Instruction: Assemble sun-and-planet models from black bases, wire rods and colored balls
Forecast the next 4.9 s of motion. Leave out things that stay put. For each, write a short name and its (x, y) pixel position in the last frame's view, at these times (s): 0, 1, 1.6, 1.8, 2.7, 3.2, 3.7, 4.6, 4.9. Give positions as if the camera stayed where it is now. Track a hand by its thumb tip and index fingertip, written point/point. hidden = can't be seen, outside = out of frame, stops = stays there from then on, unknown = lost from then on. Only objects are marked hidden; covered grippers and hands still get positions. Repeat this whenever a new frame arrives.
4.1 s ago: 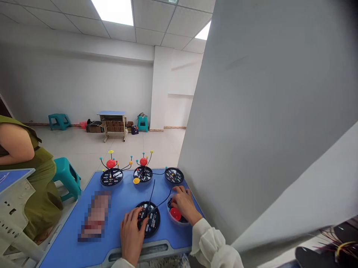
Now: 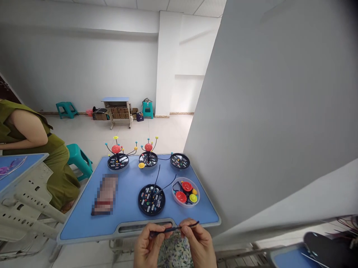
black straight connector arm: (162, 232) (164, 216) (157, 189) (154, 185) (152, 183) (148, 183) (144, 186) (146, 191) (146, 191)
black curved rod: (189, 226) (184, 213) (168, 180) (159, 172) (151, 171) (140, 174) (132, 183) (137, 185) (137, 185)
left hand: (163, 229)/(164, 229) (159, 219)/(157, 209) (149, 192)/(149, 190) (153, 188)/(152, 187) (150, 191)/(153, 190) (145, 183)/(143, 176) (145, 182)/(144, 183) (141, 190)/(135, 185) (146, 198)/(145, 192)
right hand: (183, 223)/(180, 227) (177, 212)/(176, 218) (173, 212)/(170, 205) (169, 207)/(165, 202) (151, 192)/(149, 186) (157, 190)/(153, 183) (153, 190)/(152, 188) (164, 187)/(162, 189) (180, 182)/(179, 186)

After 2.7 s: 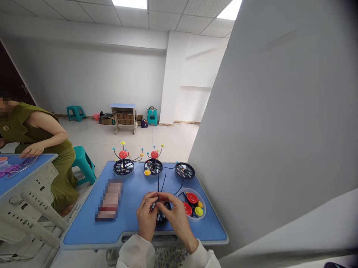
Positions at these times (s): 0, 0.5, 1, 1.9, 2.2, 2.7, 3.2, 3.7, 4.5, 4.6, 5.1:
black straight connector arm: (158, 191) (154, 191) (150, 195) (152, 199) stops
black curved rod: (158, 179) (146, 182) (139, 190) (142, 192) stops
black straight connector arm: hidden hidden hidden hidden hidden (190, 194) hidden hidden (174, 222) (173, 223) (169, 232)
black curved rod: hidden hidden hidden hidden hidden hidden hidden (197, 196) (198, 219) (197, 222) (194, 233)
left hand: (156, 200)/(159, 199) (151, 191)/(150, 184) (151, 190)/(150, 191) (147, 199)/(140, 192) (151, 206)/(150, 201) (172, 217)/(178, 218) (176, 222)/(180, 224) (176, 221)/(180, 225) (171, 222)/(168, 220) (170, 223)/(166, 221) (165, 227)/(164, 230)
right hand: (157, 201)/(156, 194) (163, 199)/(159, 192) (159, 199)/(157, 197) (170, 197)/(168, 199) (185, 193)/(185, 197) (192, 191)/(188, 193) (187, 198)/(189, 206) (192, 191)/(191, 194) (198, 214)/(198, 211) (200, 218)/(199, 211) (198, 233)/(195, 233)

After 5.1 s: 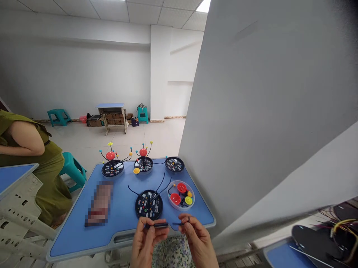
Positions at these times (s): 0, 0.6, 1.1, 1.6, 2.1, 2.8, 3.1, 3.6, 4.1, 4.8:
black straight connector arm: (158, 225) (157, 231) (158, 234) (158, 236) (159, 235) (159, 234) (160, 216) (156, 203) (155, 203) (154, 205)
black curved rod: (181, 222) (179, 229) (184, 229) (184, 230) (183, 232) (179, 233) (179, 218) (168, 210) stops
left hand: (153, 221)/(154, 223) (160, 227)/(154, 228) (162, 228)/(156, 230) (161, 230)/(154, 233) (161, 230)/(156, 233) (163, 229)/(161, 234) (153, 213)/(152, 207) (148, 193)/(151, 192) (150, 194)/(152, 194) (147, 200)/(149, 200)
right hand: (185, 221)/(183, 221) (181, 224)/(179, 224) (181, 227)/(181, 226) (177, 228)/(177, 227) (175, 230)/(173, 227) (172, 229)/(169, 233) (173, 216)/(171, 220) (162, 208)/(161, 208) (164, 209)/(161, 209) (160, 211)/(159, 211)

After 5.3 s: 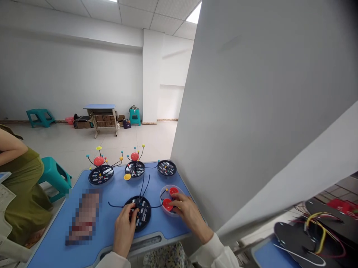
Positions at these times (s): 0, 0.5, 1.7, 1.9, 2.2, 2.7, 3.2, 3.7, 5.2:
short black connector arm: hidden hidden hidden hidden hidden hidden (166, 238) (153, 258) (153, 264)
short black curved rod: hidden hidden hidden hidden hidden hidden (175, 236) (179, 243) outside
red plastic half sphere: (168, 204) (183, 194) (159, 234) (166, 229) (170, 204) (169, 197) (166, 196) stops
left hand: (137, 207)/(137, 205) (140, 222)/(140, 216) (153, 232)/(159, 222) (164, 231)/(164, 218) (168, 210)/(172, 198) (168, 211)/(173, 204) (166, 236)/(165, 233) (153, 258)/(154, 251) (157, 265)/(159, 259)
right hand: (173, 203)/(168, 204) (186, 194)/(184, 200) (164, 196)/(165, 200) (165, 194)/(166, 199) (173, 191)/(172, 195) unknown

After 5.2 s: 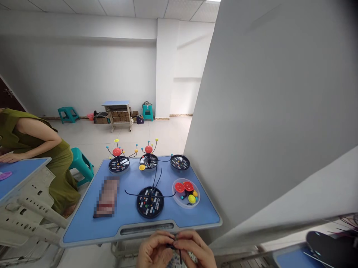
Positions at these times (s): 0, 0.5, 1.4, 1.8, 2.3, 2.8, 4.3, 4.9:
short black connector arm: (167, 245) (169, 243) (172, 247) (169, 239) (149, 192) (149, 189) stops
short black curved rod: (180, 252) (189, 240) (183, 246) (178, 236) (151, 183) (148, 180) stops
left hand: (170, 246)/(173, 242) (169, 242)/(169, 240) (173, 245)/(176, 246) (169, 241)/(174, 233) (147, 196)/(148, 191) (152, 191)/(150, 188) (150, 190)/(150, 192) (151, 191)/(153, 189)
right hand: (180, 248)/(173, 246) (183, 239)/(182, 238) (180, 242)/(177, 245) (177, 231)/(173, 238) (179, 232)/(172, 226) (180, 233)/(173, 230) unknown

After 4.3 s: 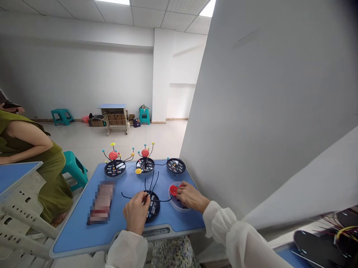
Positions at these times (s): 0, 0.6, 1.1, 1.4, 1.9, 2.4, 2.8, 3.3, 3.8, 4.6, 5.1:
small black connector: hidden hidden hidden hidden hidden hidden hidden hidden (180, 200) (166, 230) (172, 240)
short black bent rod: hidden (179, 199) (179, 199) (179, 199) (179, 199) (179, 199) (179, 199) hidden hidden (187, 222) (183, 235)
left hand: (146, 194)/(147, 196) (147, 195)/(149, 193) (148, 196)/(150, 197) (147, 199)/(149, 198) (143, 212)/(143, 198) (147, 221)/(151, 211) (149, 223)/(153, 214) (150, 223)/(154, 213) (162, 223)/(166, 211) (164, 229)/(167, 227) (171, 238)/(173, 239)

